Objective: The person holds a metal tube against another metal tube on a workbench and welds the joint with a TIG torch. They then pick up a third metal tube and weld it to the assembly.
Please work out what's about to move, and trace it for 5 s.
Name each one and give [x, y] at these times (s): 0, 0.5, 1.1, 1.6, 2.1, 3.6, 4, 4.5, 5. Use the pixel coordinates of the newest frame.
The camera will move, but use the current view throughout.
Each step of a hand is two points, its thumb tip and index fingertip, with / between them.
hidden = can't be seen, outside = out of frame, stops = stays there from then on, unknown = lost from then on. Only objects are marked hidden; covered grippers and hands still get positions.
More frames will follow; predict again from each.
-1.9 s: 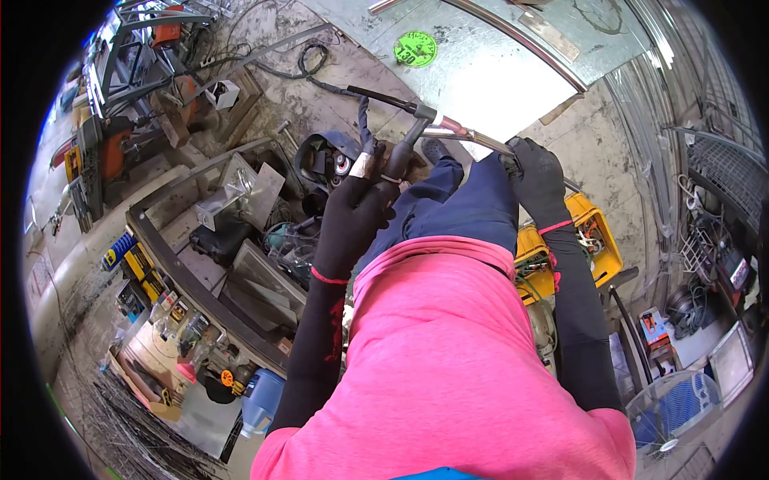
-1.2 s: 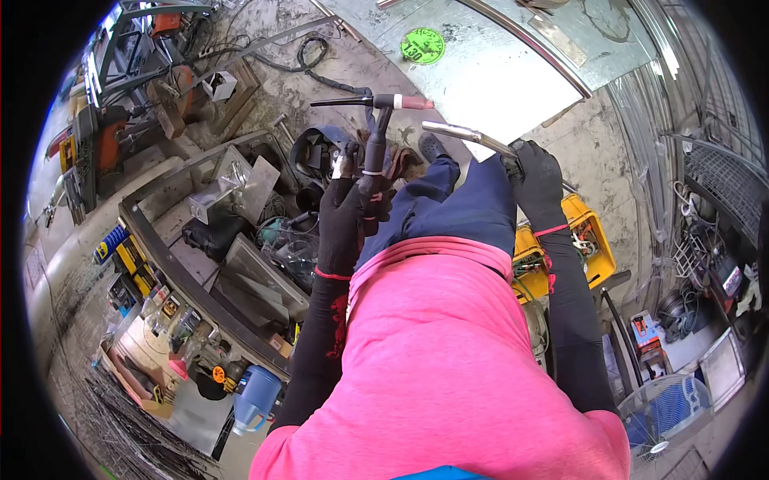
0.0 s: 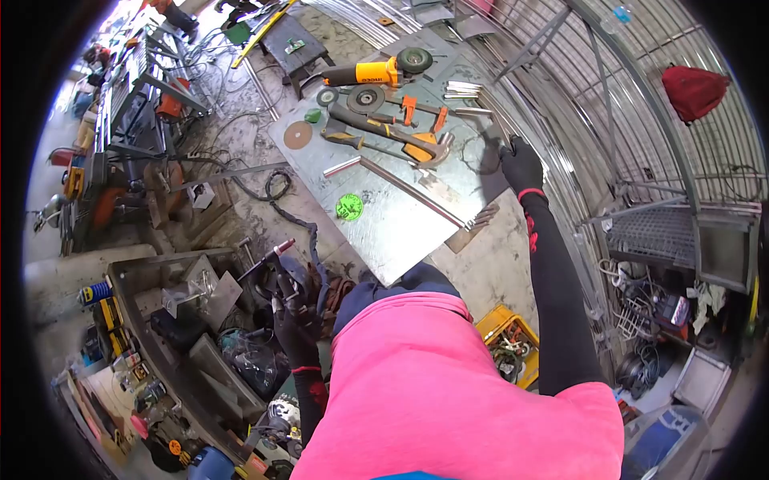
TIG welding torch with pink nozzle: [280, 274] [296, 273] [301, 266] [307, 266] [302, 267] [315, 262] [312, 264] [315, 260] [316, 259]
bent steel tube: [506, 137] [494, 121] [493, 122] [498, 123] hidden hidden hidden hidden hidden
left hand: [290, 301]/[290, 296] [314, 297]/[314, 295] [316, 290]/[315, 288] [318, 295]/[312, 288] [321, 290]/[318, 284] [327, 287]/[323, 282] [323, 285]/[320, 280] [327, 284]/[316, 275] [328, 283]/[317, 273]
right hand: [502, 146]/[511, 142] [494, 126]/[498, 118] [488, 122]/[501, 101] [499, 133]/[515, 109] [518, 135]/[534, 117] [440, 233]/[436, 231] [457, 231]/[449, 220] [466, 231]/[456, 235] [471, 230]/[458, 227]

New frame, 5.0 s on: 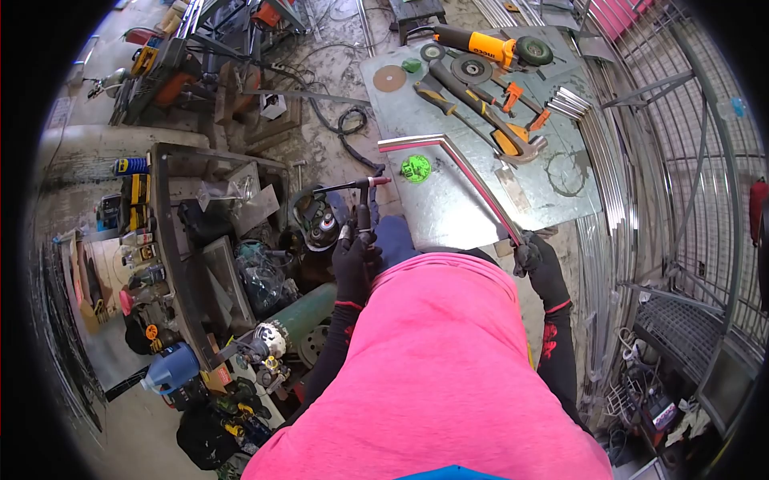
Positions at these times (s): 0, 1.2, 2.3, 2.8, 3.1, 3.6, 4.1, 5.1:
TIG welding torch with pink nozzle: [363, 206] [360, 206] [359, 206] [358, 206] [358, 206] [358, 207] [355, 207] [445, 176]
bent steel tube: [473, 180] [480, 205] [476, 202] [475, 201] [473, 200] [472, 199] [471, 197] [486, 212]
left hand: [365, 236]/[358, 220] [359, 236]/[360, 226] [361, 235]/[356, 223] [360, 234]/[357, 225] [361, 234]/[360, 226] [362, 234]/[357, 222] [359, 235]/[357, 225] [417, 197]/[427, 194]
right hand: [529, 244]/[516, 235] [538, 254]/[527, 255] [528, 257]/[517, 262] [526, 257]/[518, 258] [518, 254]/[510, 254] [513, 252]/[509, 251] [509, 245]/[505, 247] [557, 235]/[555, 230]

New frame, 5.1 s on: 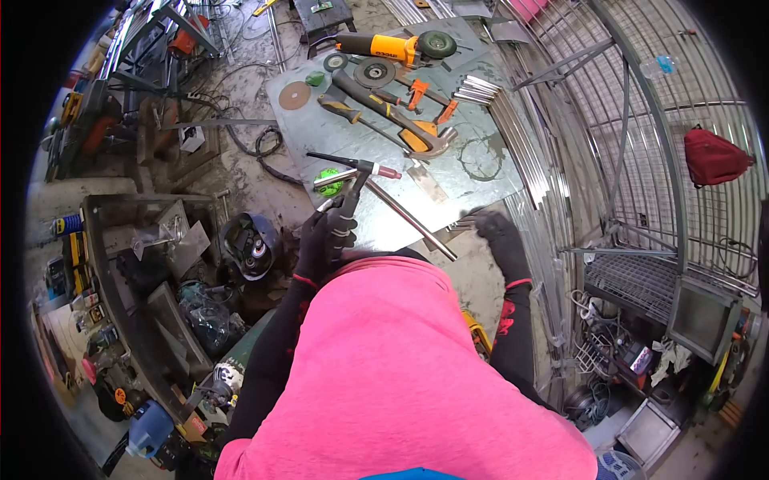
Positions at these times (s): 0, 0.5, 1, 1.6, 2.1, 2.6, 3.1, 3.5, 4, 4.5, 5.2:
TIG welding torch with pink nozzle: [357, 185] [361, 186] [362, 187] [363, 187] [362, 187] [364, 186] [361, 184] [279, 198] [270, 190] [271, 183] [293, 213]
bent steel tube: [402, 212] [402, 212] [402, 212] [402, 212] [402, 212] [402, 212] [402, 212] [402, 212] [393, 206] [380, 146] [377, 205]
left hand: [331, 211]/[342, 206] [326, 207]/[343, 206] [326, 206]/[341, 205] [327, 206]/[341, 203] [326, 207]/[340, 203] [327, 208]/[341, 203] [327, 207]/[342, 203] [285, 233]/[286, 227] [262, 228]/[263, 216] [255, 214]/[260, 191] [271, 240]/[277, 214]
right hand: [480, 221]/[477, 216] [548, 209]/[537, 209] [549, 218]/[532, 217] [528, 223]/[531, 218] [551, 214]/[553, 213] [560, 221]/[561, 215] [558, 210]/[553, 205] [531, 245]/[526, 248] [443, 259]/[454, 241] [443, 132]/[450, 120] [425, 177]/[449, 160]

